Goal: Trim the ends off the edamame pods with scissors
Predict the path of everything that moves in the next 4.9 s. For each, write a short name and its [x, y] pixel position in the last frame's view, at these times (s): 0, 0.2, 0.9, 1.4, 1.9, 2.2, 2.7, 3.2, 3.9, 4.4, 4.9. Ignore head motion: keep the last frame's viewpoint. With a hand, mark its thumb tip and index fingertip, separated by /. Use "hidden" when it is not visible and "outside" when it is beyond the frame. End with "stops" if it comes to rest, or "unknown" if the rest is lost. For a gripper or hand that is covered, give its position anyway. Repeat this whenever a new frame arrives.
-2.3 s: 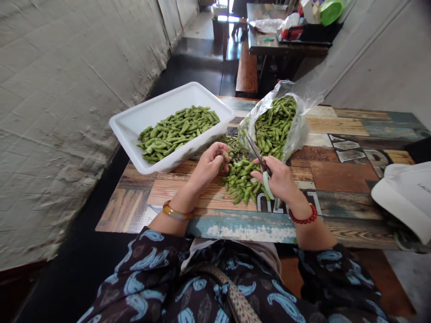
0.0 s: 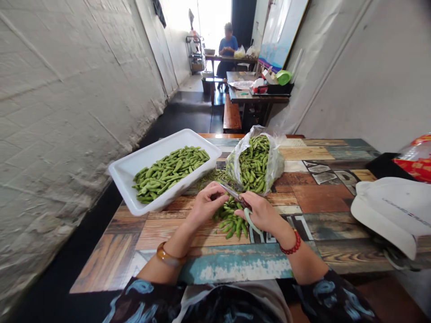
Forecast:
green edamame pod: hidden hidden hidden hidden hidden hidden hidden hidden [228, 211] [222, 200] [220, 195]
left hand: [230, 195]/[228, 197] [224, 187]/[221, 191] [228, 194]/[222, 193] [227, 193]/[222, 193] [221, 191]/[221, 192] [222, 195]/[223, 194] [227, 192]/[225, 193] [231, 195]/[231, 198] [229, 212]/[226, 209] [226, 202]/[229, 201] [229, 197]/[228, 197]
right hand: [237, 211]/[240, 205] [239, 204]/[240, 197] [235, 214]/[238, 201] [235, 212]/[239, 205] [238, 209]/[239, 199] [238, 209]/[239, 199] [239, 210]/[240, 197] [238, 214]/[241, 207] [239, 208]/[241, 197] stops

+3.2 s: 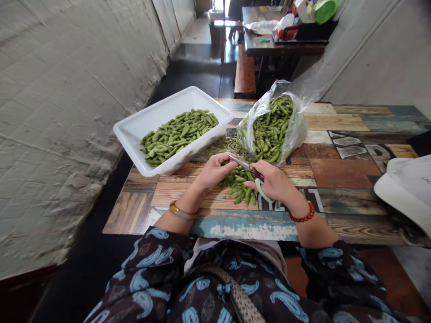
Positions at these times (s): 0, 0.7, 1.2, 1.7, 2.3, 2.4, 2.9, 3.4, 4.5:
scissors with pale green handles: [253, 171] [257, 166] [258, 167] [257, 166] [255, 172] [255, 172] [254, 174] [260, 165] [254, 172]
green edamame pod: hidden [236, 179] [230, 167] [229, 162] [227, 163] [227, 164] [228, 165] [231, 159] [229, 163]
left hand: [241, 163]/[240, 166] [236, 180]/[234, 177] [234, 170]/[237, 169] [239, 164]/[237, 165] [240, 165]/[240, 167] [242, 168]/[241, 169] [243, 170]/[243, 171] [234, 159]/[229, 159] [241, 164]/[240, 168]
right hand: [246, 182]/[249, 175] [248, 176]/[251, 166] [249, 175]/[251, 165] [249, 176]/[250, 165] [247, 184]/[248, 169] [247, 185]/[248, 170] [247, 184]/[248, 176] [250, 174]/[252, 167] [245, 183]/[248, 175]

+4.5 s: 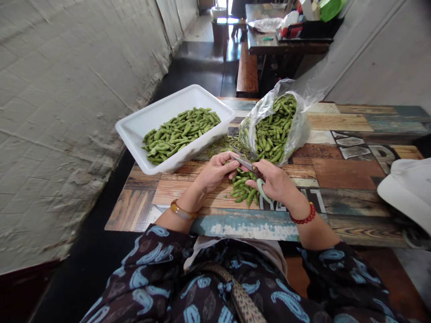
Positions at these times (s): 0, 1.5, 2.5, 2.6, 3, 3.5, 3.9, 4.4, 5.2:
scissors with pale green handles: [255, 171] [261, 165] [262, 166] [262, 165] [255, 170] [255, 172] [259, 167] [256, 168] [254, 170]
green edamame pod: hidden [244, 158] [245, 165] [228, 158] [231, 162] [232, 163] [227, 155] [226, 152] [232, 156]
left hand: [243, 162]/[242, 167] [244, 159]/[242, 163] [249, 169]/[244, 171] [241, 160]/[237, 162] [245, 164]/[245, 164] [246, 165]/[246, 168] [237, 156]/[233, 157] [232, 153]/[229, 154] [235, 156]/[231, 155]
right hand: [247, 182]/[249, 174] [252, 171]/[253, 163] [250, 174]/[249, 164] [250, 177]/[251, 160] [246, 183]/[247, 166] [246, 182]/[250, 176] [248, 177]/[253, 171] [246, 181]/[251, 169] [245, 179]/[251, 176]

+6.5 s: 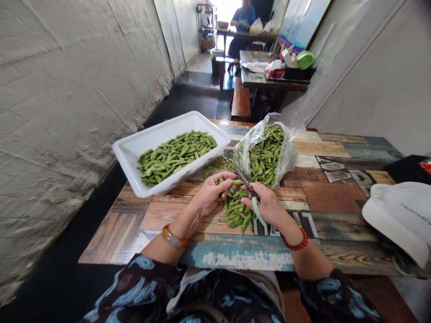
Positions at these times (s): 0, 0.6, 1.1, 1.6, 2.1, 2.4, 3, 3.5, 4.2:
green edamame pod: [234, 182] [237, 191] [227, 183] [228, 185] [227, 184] [226, 179] [224, 178] [227, 182] [222, 172]
left hand: [236, 179]/[236, 177] [248, 197]/[246, 194] [240, 184]/[238, 185] [242, 189]/[243, 187] [241, 187]/[239, 188] [232, 176]/[225, 177] [232, 178]/[229, 178] [238, 183]/[238, 181] [223, 170]/[223, 169]

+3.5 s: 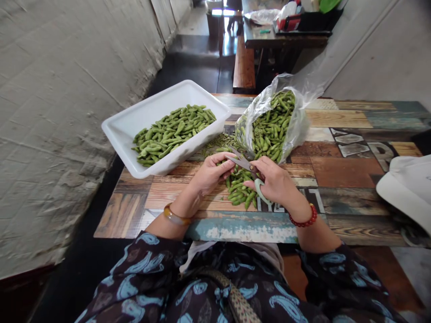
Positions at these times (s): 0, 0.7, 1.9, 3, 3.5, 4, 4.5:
scissors with pale green handles: [253, 170] [257, 165] [252, 173] [258, 167] [259, 164] [255, 169] [252, 172]
green edamame pod: [226, 161] [220, 151] hidden hidden hidden hidden hidden
green edamame pod: hidden hidden hidden hidden [230, 166] [228, 155] [224, 164]
left hand: [237, 163]/[238, 161] [220, 149]/[221, 148] [239, 167]/[236, 168] [227, 165]/[231, 166] [233, 166]/[230, 168] [234, 161]/[229, 160] [239, 167]/[237, 164]
right hand: [245, 182]/[247, 169] [248, 174]/[251, 166] [244, 185]/[244, 171] [249, 173]/[250, 165] [249, 172]/[251, 163] [245, 180]/[248, 166] [244, 183]/[246, 174]

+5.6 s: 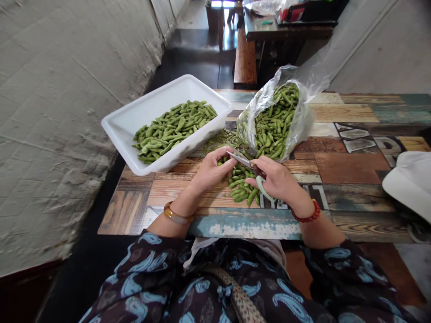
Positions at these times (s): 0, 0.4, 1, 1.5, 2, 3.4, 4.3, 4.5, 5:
scissors with pale green handles: [254, 168] [254, 168] [254, 169] [254, 170] [261, 163] [263, 158] [266, 156] [266, 157] [255, 166]
green edamame pod: hidden hidden hidden hidden hidden hidden [239, 163] [227, 151] [226, 159]
left hand: [239, 160]/[238, 163] [244, 163]/[244, 163] [245, 163]/[244, 165] [246, 164]/[245, 165] [234, 153]/[231, 153] [245, 164]/[247, 164] [241, 167]/[241, 169] [234, 153]/[234, 152] [242, 159]/[242, 157]
right hand: [247, 180]/[248, 171] [246, 181]/[249, 171] [245, 183]/[251, 175] [245, 184]/[255, 178] [250, 174]/[253, 165] [253, 166]/[256, 160] [256, 163]/[257, 155] [254, 166]/[256, 156] [246, 182]/[249, 168]

